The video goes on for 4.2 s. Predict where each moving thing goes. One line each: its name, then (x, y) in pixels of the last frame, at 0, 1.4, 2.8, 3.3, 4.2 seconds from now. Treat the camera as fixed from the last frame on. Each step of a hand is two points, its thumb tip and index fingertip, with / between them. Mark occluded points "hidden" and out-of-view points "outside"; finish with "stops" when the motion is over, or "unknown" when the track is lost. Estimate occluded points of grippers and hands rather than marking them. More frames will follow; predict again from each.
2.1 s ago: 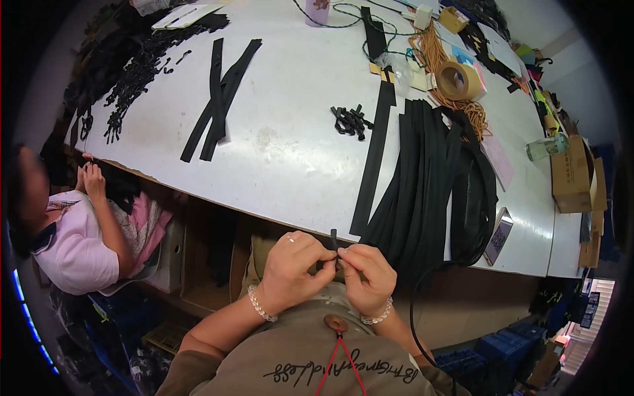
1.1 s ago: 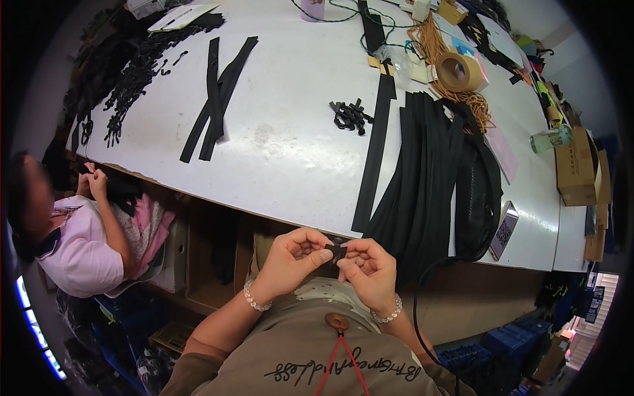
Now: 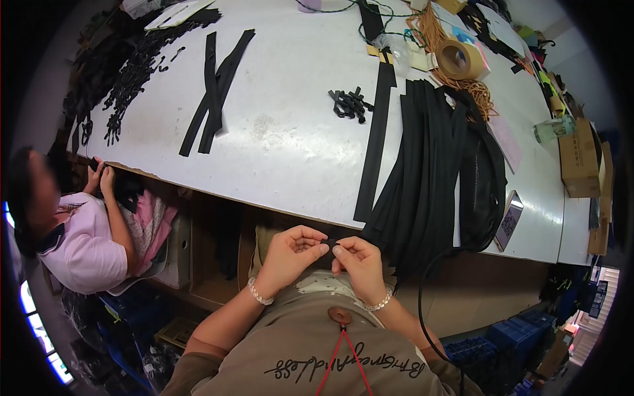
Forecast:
black zipper strip: (328, 252) (330, 251) (332, 249) (329, 248) (337, 264)
left hand: (325, 249)/(325, 238) (326, 240)/(326, 237) (331, 230)/(333, 230) (326, 237)/(328, 234) (332, 261)/(333, 251)
right hand: (337, 251)/(336, 249) (342, 241)/(341, 240) (343, 234)/(341, 235) (341, 241)/(339, 239) (349, 255)/(348, 244)

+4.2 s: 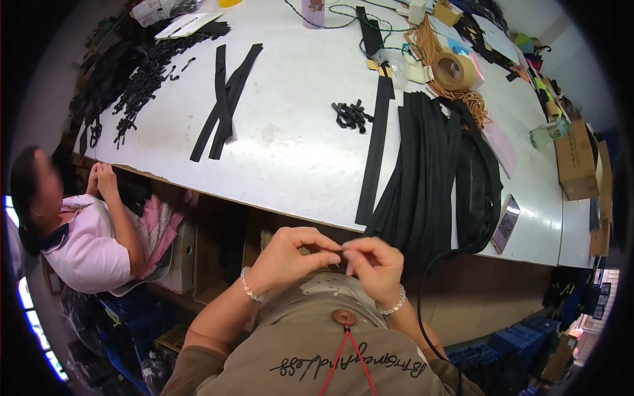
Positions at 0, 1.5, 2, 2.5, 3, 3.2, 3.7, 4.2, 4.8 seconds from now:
black zipper strip: (340, 263) (341, 271) (334, 258) (336, 260) (335, 261) (337, 257) (331, 244) (324, 227) (319, 238)
left hand: (334, 260)/(336, 251) (331, 221)/(332, 234) (321, 210)/(335, 223) (334, 222)/(343, 220) (333, 220)/(343, 222) (333, 213)/(343, 216) (320, 206)/(333, 205) (322, 224)/(329, 230) (316, 215)/(322, 224)
right hand: (351, 255)/(350, 244) (336, 247)/(332, 244) (335, 248)/(331, 245) (337, 244)/(332, 242) (335, 246)/(331, 244) (336, 240)/(333, 240) (335, 239)/(332, 238) (331, 239)/(329, 233) (335, 241)/(329, 234)

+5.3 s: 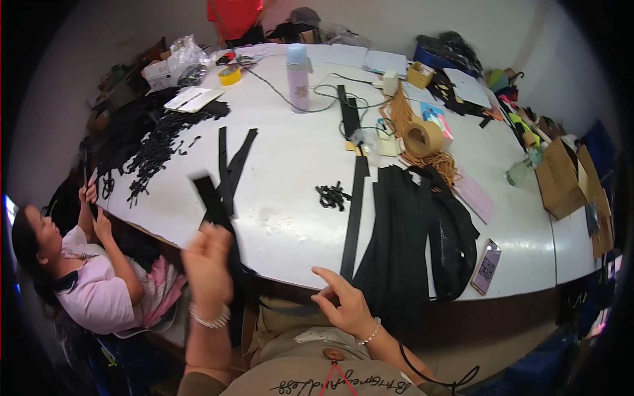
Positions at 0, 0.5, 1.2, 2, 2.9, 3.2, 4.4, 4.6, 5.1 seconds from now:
black zipper strip: (224, 230) (236, 195) stops
black zipper strip: (355, 216) (353, 220) (376, 265) (350, 303) (335, 325) (357, 299) (322, 318) (323, 323) (323, 328)
left hand: (228, 227)/(231, 241) (261, 189)/(256, 177) (365, 233)/(383, 217) (322, 319)/(328, 308) (333, 289)/(337, 293) (304, 322)/(304, 320) (333, 282)/(336, 276) (336, 292)/(337, 286) (337, 296)/(336, 296)
right hand: (320, 297)/(319, 282) (341, 258)/(361, 254) (375, 274)/(382, 257) (366, 281)/(368, 283) (349, 297)/(350, 304) (430, 272)/(426, 267) (358, 290)/(347, 280) (359, 280)/(349, 286) (350, 284)/(351, 298)

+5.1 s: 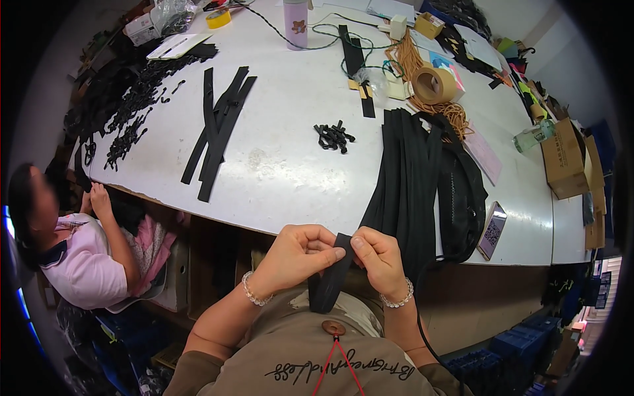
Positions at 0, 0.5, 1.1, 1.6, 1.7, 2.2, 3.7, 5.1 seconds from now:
black zipper strip: (325, 292) (329, 289) (342, 286) (345, 284) (346, 285) (347, 285) (349, 301) (349, 307)
small black zipper slider: hidden hidden hidden (322, 132) (321, 128) (320, 172) (332, 236) (337, 244)
left hand: (341, 253)/(340, 252) (330, 218)/(338, 231) (340, 211)/(340, 216) (321, 137)/(313, 135) (321, 136)/(314, 135) (319, 169)/(323, 170) (332, 234)/(335, 225) (333, 245)/(339, 235)
right hand: (356, 240)/(357, 255) (363, 236)/(355, 242) (347, 229)/(347, 225) (347, 232)/(349, 228) (347, 232)/(348, 229) (349, 228)/(352, 221) (348, 242)/(344, 249) (348, 246)/(343, 257)

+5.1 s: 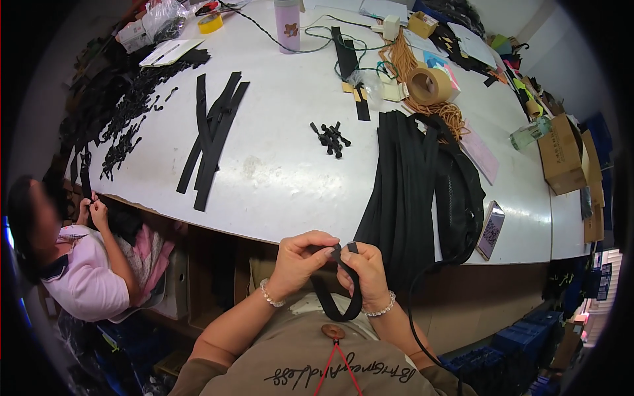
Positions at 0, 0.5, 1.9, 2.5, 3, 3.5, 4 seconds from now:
black zipper strip: (349, 313) (350, 314) (346, 316) (342, 318) (342, 317) (336, 306) (324, 302)
left hand: (331, 251)/(337, 242) (333, 254)/(338, 246) (329, 254)/(334, 243) (327, 257)/(333, 249) (329, 258)/(336, 250) (325, 251)/(332, 239) (318, 251)/(324, 246)
right hand: (346, 253)/(342, 263) (349, 256)/(352, 268) (343, 255)/(345, 268) (337, 261)/(333, 266) (335, 263)/(331, 266) (342, 248)/(342, 248) (338, 262)/(341, 268)

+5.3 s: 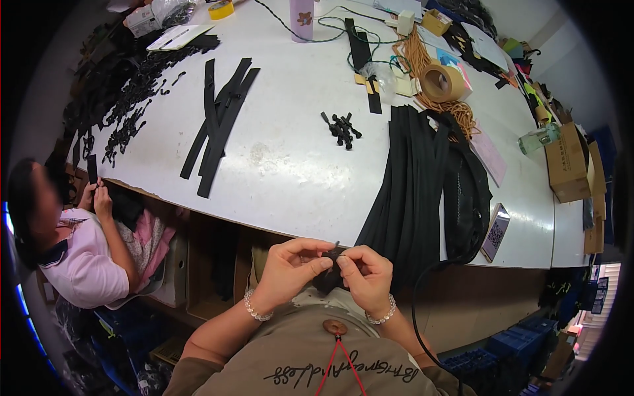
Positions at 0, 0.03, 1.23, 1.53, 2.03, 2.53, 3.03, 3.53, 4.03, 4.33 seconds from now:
left hand: (329, 264)/(331, 250) (328, 264)/(330, 250) (337, 269)/(334, 251) (337, 266)/(339, 245) (331, 258)/(335, 241) (322, 252)/(329, 246) (322, 264)/(325, 260) (323, 271)/(325, 267) (321, 267)/(323, 258) (321, 261)/(321, 256)
right hand: (342, 262)/(342, 261) (341, 263)/(341, 261) (344, 259)/(345, 251) (346, 257)/(346, 248) (340, 259)/(340, 251) (338, 260)/(336, 265) (334, 272)/(340, 278) (333, 275)/(339, 281) (331, 268)/(331, 272) (330, 265)/(331, 266)

